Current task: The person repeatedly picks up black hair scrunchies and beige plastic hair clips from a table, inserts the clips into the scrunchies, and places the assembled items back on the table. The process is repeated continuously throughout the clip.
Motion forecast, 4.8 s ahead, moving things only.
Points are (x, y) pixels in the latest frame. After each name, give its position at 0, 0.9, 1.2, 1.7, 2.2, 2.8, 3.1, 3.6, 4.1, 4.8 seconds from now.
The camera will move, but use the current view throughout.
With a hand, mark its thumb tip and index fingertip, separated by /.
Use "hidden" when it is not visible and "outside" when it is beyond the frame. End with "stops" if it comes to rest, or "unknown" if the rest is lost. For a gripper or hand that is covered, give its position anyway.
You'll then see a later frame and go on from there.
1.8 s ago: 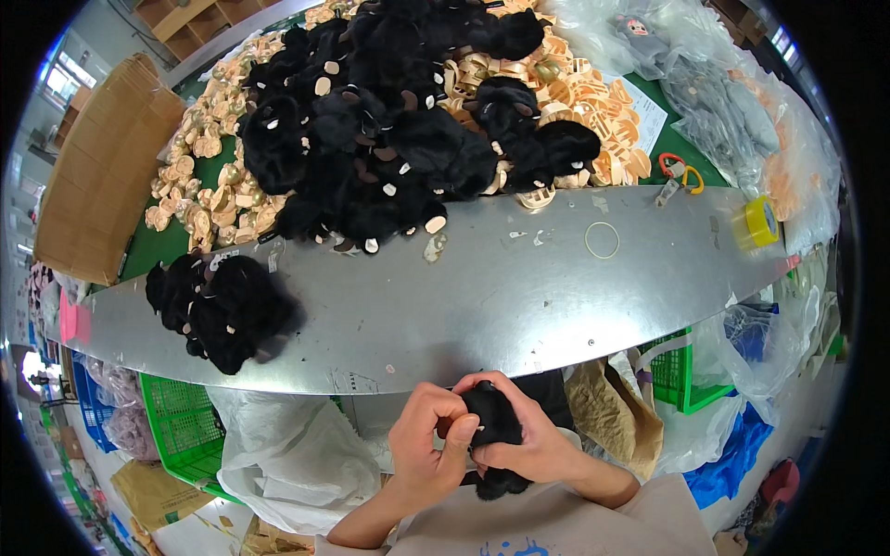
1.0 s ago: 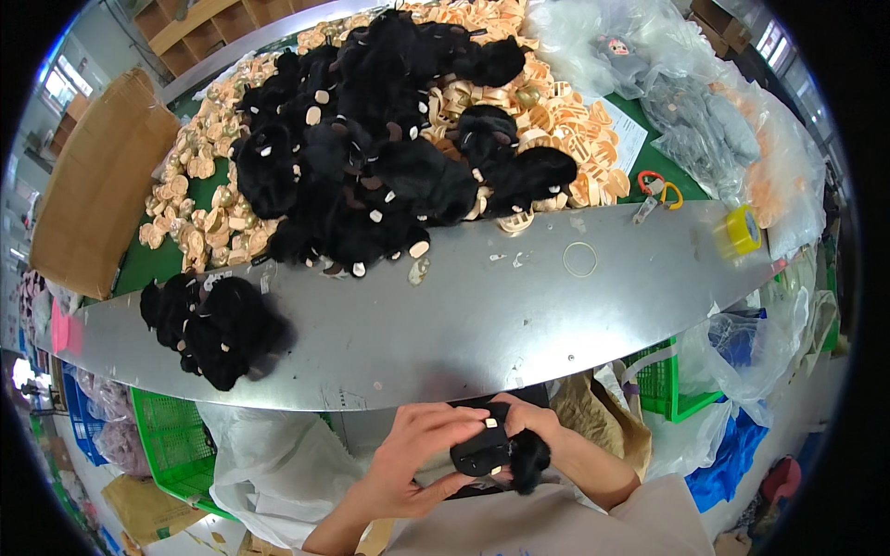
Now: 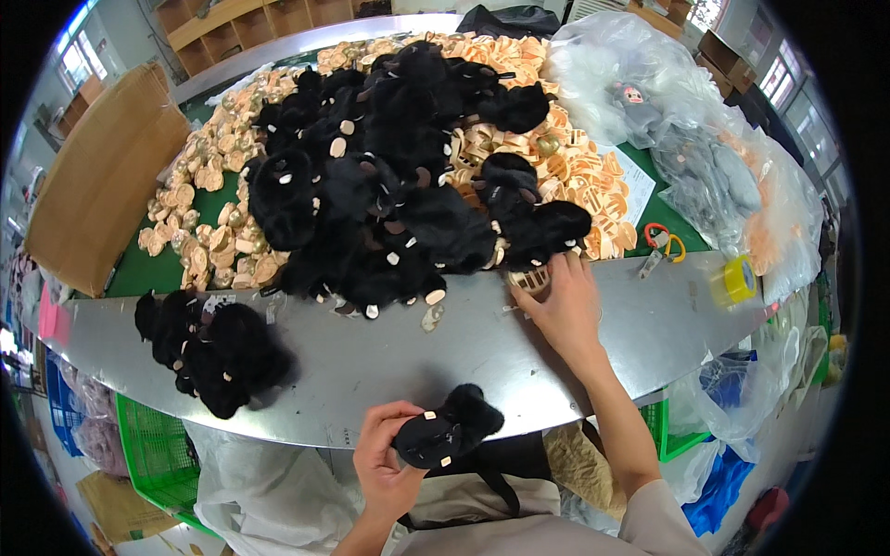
black plush doll: (448, 428) (440, 462) (432, 473) (430, 442) (425, 396) (431, 441) (279, 412) (228, 345) (219, 354) (219, 354)
beige slotted plastic disc: (531, 279) (461, 487) (456, 503) (437, 458) (441, 400) hidden hidden hidden hidden hidden
black plush doll: (545, 231) (545, 231) (545, 231) (545, 231) (545, 231) (545, 231) (545, 231) (545, 231) (545, 231) (556, 375)
gold and beige doll face piece: hidden hidden hidden hidden hidden hidden hidden hidden (586, 235) (607, 377)
left hand: (440, 447)/(424, 425) (467, 479)/(430, 450) (464, 482)/(416, 455) (409, 447)/(410, 449) (500, 508)/(489, 515) (440, 463)/(414, 422) (282, 425)/(241, 393) (241, 368)/(218, 346) (507, 316)/(518, 285) (534, 372)/(527, 340)
right hand: (521, 292)/(547, 266) (458, 487)/(453, 457) (447, 452)/(462, 465) (435, 461)/(466, 446) (435, 396)/(452, 393) (441, 447)/(459, 422) (494, 403)/(496, 386) (609, 292)/(612, 278) (589, 259)/(597, 229) (576, 383)/(583, 345)

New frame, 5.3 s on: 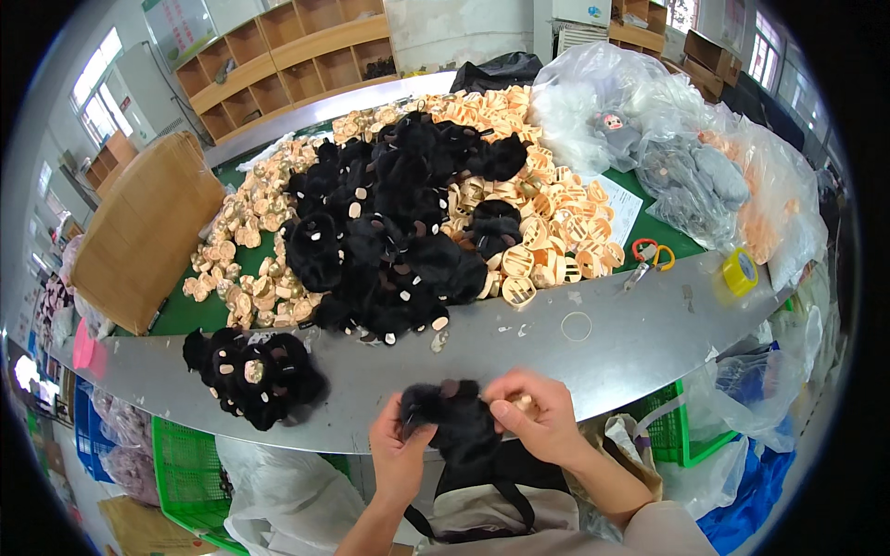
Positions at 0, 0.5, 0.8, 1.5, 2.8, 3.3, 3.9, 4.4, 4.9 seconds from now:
black plush doll: (452, 420) (444, 445) (436, 441) (408, 439) (409, 470) (405, 471) (422, 453) (394, 440) (406, 469)
gold and beige doll face piece: (521, 404) (503, 425) (492, 437) (465, 463) (474, 466) (461, 477) (459, 453) (408, 429) (439, 462)
left hand: (440, 415)/(431, 401) (441, 440)/(423, 429) (421, 426)/(409, 408) (425, 458)/(416, 430) (427, 479)/(411, 457) (428, 476)/(426, 466) (440, 455)/(431, 444) (404, 440)/(414, 442) (405, 466)/(408, 465)
right hand: (487, 418)/(489, 398) (458, 441)/(462, 434) (460, 450)/(479, 451) (457, 464)/(440, 446) (453, 471)/(456, 452) (443, 482)/(447, 457) (438, 451)/(446, 430) (408, 442)/(399, 403) (415, 473)/(416, 443)

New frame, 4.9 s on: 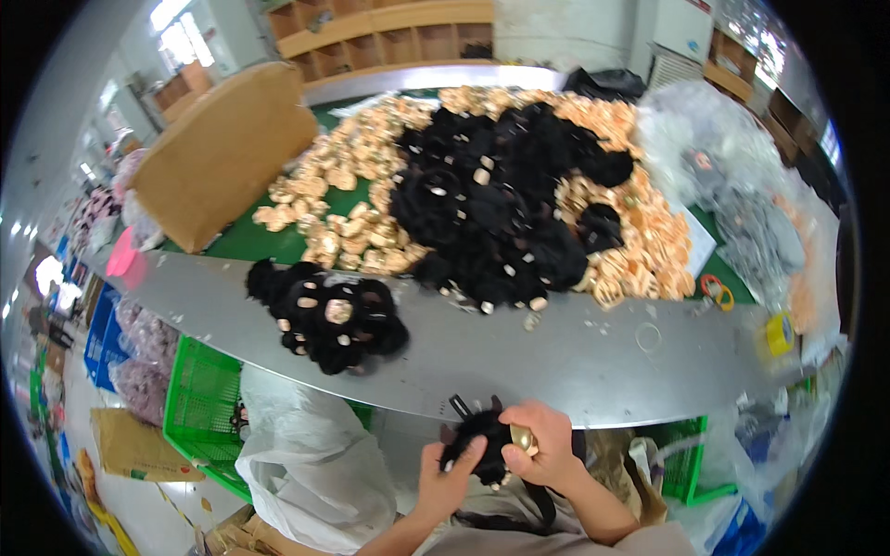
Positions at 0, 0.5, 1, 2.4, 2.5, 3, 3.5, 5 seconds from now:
black plush doll: (481, 443) (525, 435) (519, 441) (508, 431) (505, 430) (519, 440) (524, 453) (531, 514)
gold and beige doll face piece: (523, 439) (554, 419) (547, 422) (536, 431) (533, 431) (540, 442) (543, 460) hidden
left hand: (476, 441)/(474, 441) (515, 448)/(521, 418) (506, 459)/(512, 430) (512, 436)/(505, 429) (511, 437)/(503, 427) (523, 453)/(511, 441) (526, 464)/(519, 447) (513, 516)/(524, 494)
right hand: (497, 448)/(505, 418) (528, 435)/(533, 400) (528, 437)/(526, 407) (516, 435)/(533, 406) (515, 431)/(531, 405) (542, 447)/(542, 413) (564, 460)/(517, 435) (536, 523)/(550, 514)

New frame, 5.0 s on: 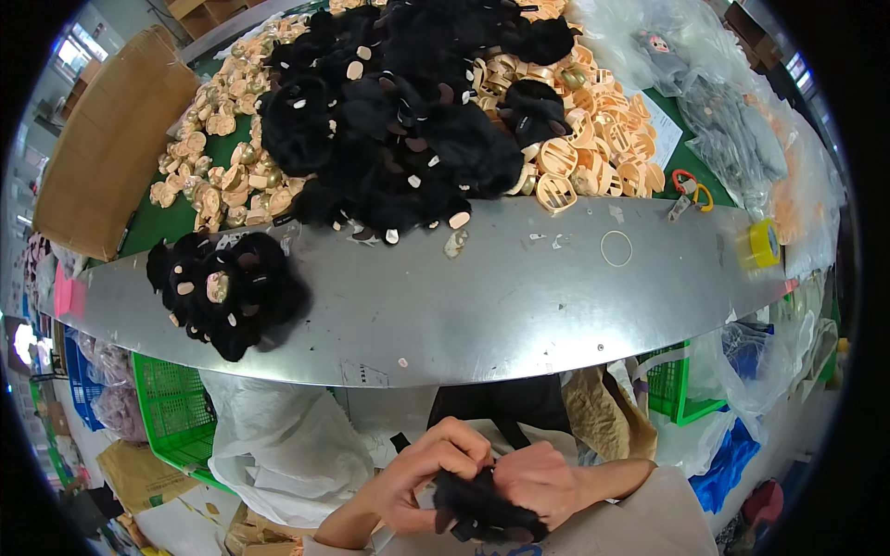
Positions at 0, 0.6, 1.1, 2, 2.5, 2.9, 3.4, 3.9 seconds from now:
black plush doll: (484, 509) (501, 460) (500, 457) (480, 430) (487, 411) (483, 409) (467, 422) (477, 419)
left hand: (461, 512)/(472, 483) (497, 481)/(476, 442) (490, 461)/(479, 428) (482, 435)/(456, 408) (487, 414)/(468, 392) (485, 411)/(463, 392) (470, 433)/(441, 416) (477, 430)/(449, 420)
right hand: (491, 522)/(509, 504) (491, 484)/(506, 444) (505, 473)/(517, 454) (488, 436)/(498, 421) (486, 409)/(500, 397) (479, 406)/(502, 397) (460, 439)/(485, 412) (481, 424)/(490, 406)

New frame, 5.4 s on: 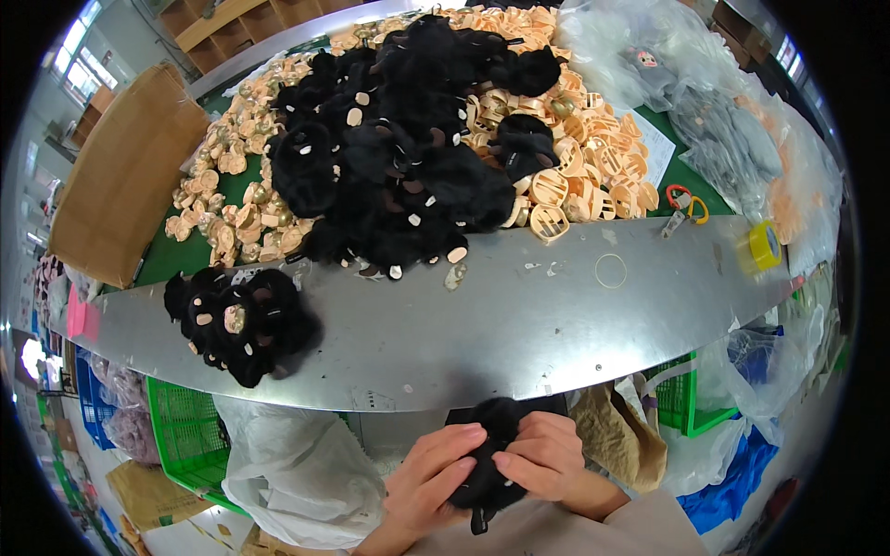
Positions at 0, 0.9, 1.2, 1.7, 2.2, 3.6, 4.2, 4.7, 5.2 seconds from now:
black plush doll: (491, 459) (464, 457) (451, 437) (454, 440) (457, 428) (453, 448) (471, 432) (440, 398) (433, 400)
beige slotted plastic disc: (549, 221) (549, 221) (549, 221) (549, 221) (549, 221) (549, 221) (549, 221) (548, 220) (516, 267)
left hand: (498, 471)/(473, 457) (478, 465)/(451, 429) (456, 433)/(423, 399) (464, 475)/(432, 394) (445, 449)/(429, 406) (448, 440)/(451, 416) (473, 446)/(456, 396) (437, 420)/(415, 395) (430, 418)/(411, 395)
right hand: (489, 462)/(488, 457) (465, 458)/(464, 443) (470, 453)/(459, 434) (454, 455)/(461, 380) (463, 445)/(453, 406) (453, 457)/(457, 420) (483, 441)/(486, 408) (545, 250)/(557, 234) (526, 272)/(536, 273)

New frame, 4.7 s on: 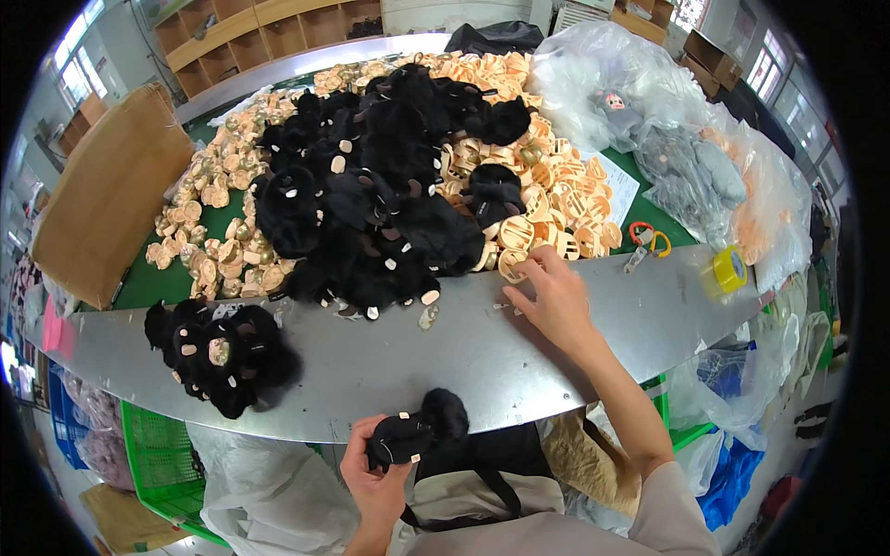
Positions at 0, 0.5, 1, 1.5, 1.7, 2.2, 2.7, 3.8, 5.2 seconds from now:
black plush doll: (417, 430) (411, 432) (411, 438) (406, 461) (402, 458) (418, 456) (431, 438) (430, 411) (430, 411)
beige slotted plastic disc: (515, 264) (484, 308) (439, 435) (427, 453) (422, 461) (431, 456) (438, 445) (444, 424) hidden
left hand: (415, 450)/(394, 427) (408, 449)/(389, 427) (426, 445)/(408, 426) (439, 463)/(420, 439) (443, 457)/(401, 432) (415, 447)/(396, 426) (405, 446)/(403, 444) (436, 419)/(426, 419) (416, 417)/(405, 423)
right hand: (511, 291)/(523, 276) (494, 312)/(504, 313) (431, 404)/(440, 418) (411, 415)/(421, 411) (406, 428)/(423, 433) (419, 418)/(438, 433) (429, 453)/(472, 446) (448, 404)/(434, 395) (432, 422)/(444, 379)

